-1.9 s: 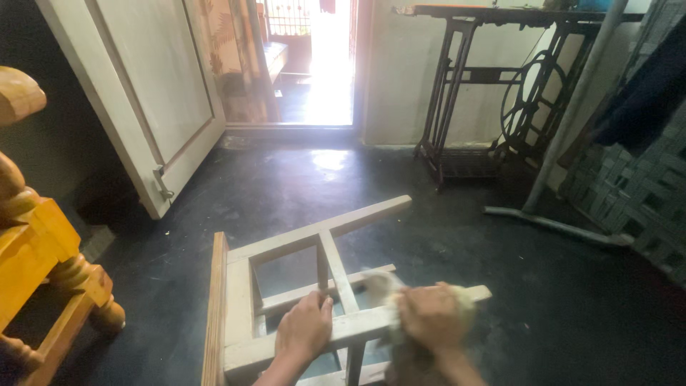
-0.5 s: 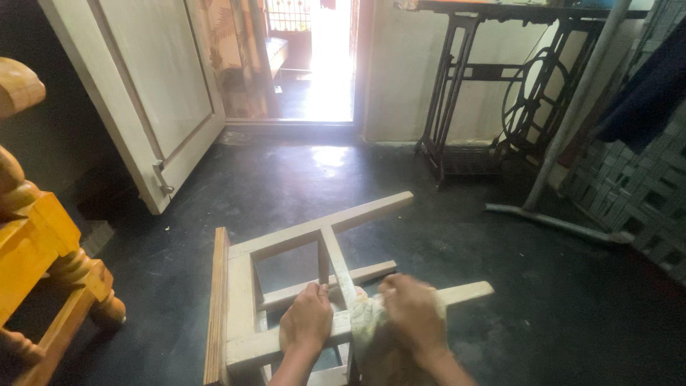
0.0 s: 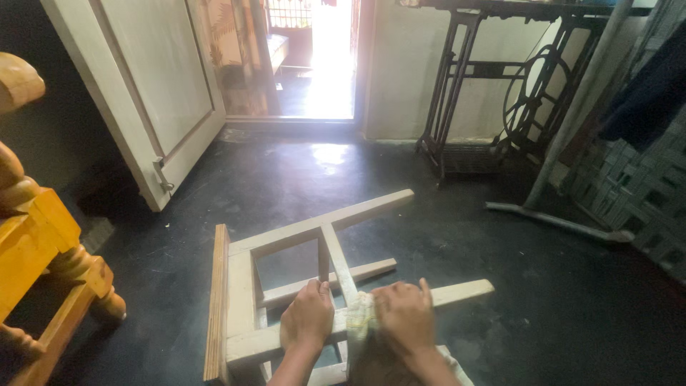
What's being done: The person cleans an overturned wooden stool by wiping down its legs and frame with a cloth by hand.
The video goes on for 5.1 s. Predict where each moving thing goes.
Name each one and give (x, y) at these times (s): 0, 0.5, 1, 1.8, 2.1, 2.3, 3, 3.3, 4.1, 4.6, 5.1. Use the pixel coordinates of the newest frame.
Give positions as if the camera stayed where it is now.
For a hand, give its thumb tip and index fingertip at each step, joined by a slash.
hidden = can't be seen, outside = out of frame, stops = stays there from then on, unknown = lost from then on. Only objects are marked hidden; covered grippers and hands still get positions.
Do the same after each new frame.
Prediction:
pale yellowish cleaning cloth: (384, 339) (430, 328) (389, 345) (381, 341) (437, 323) (443, 317) (446, 319) (380, 341) (386, 342) (492, 282) (360, 290)
right hand: (377, 290)/(377, 293) (462, 283)/(463, 280) (374, 307)/(379, 293) (368, 301)/(377, 289) (455, 277)/(461, 279) (481, 269)/(483, 274) (488, 297)/(469, 280) (441, 307)/(417, 292) (471, 285)/(449, 280) (456, 269)/(447, 276) (337, 315)/(349, 283)

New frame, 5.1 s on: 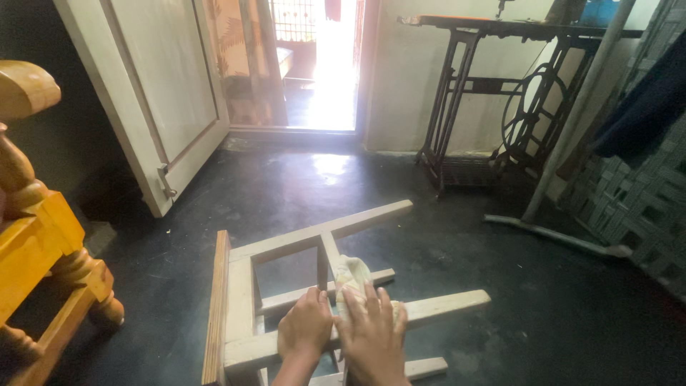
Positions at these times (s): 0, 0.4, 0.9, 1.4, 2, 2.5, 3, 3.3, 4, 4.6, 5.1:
pale yellowish cleaning cloth: (359, 295) (426, 333) (393, 329) (332, 302) (298, 361) (295, 373) (326, 359) (289, 363) (327, 362) (302, 321) (257, 331)
left hand: (322, 293)/(318, 300) (323, 293)/(320, 301) (322, 298)/(317, 299) (250, 298)/(241, 287) (228, 309)/(240, 296) (228, 312)/(231, 292) (234, 310)/(214, 295) (234, 311)/(218, 297) (236, 306)/(217, 302) (234, 307)/(218, 306) (225, 305)/(221, 306)
right hand: (336, 320)/(348, 288) (442, 295)/(443, 288) (388, 297)/(392, 293) (350, 282)/(347, 274) (271, 321)/(289, 311) (248, 357)/(252, 330) (328, 326)/(330, 317) (247, 379)/(239, 350) (343, 339)/(314, 315) (315, 300)/(309, 279) (242, 346)/(241, 312)

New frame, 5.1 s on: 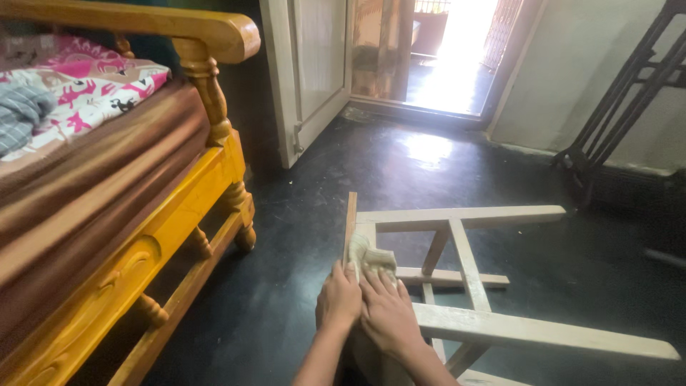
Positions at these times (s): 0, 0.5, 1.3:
right hand: (359, 305)/(360, 272) (360, 241)/(362, 220) (363, 247)/(361, 228)

